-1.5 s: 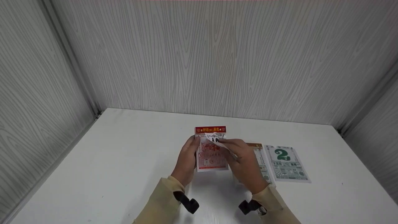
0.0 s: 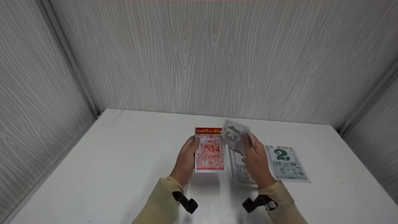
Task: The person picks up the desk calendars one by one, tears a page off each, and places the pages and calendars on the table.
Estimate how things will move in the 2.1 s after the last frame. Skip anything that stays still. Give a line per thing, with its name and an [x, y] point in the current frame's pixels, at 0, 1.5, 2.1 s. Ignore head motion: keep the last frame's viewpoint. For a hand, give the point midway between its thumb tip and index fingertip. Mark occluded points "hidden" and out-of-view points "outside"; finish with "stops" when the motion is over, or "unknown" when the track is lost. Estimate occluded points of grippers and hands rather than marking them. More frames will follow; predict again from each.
small red tear-off calendar: [210, 150] [207, 150] [197, 141]
calendar page with black number 13: [236, 136] [244, 132] [243, 132]
left hand: [195, 132] [195, 131] [188, 126]
right hand: [238, 130] [248, 126] [244, 129]

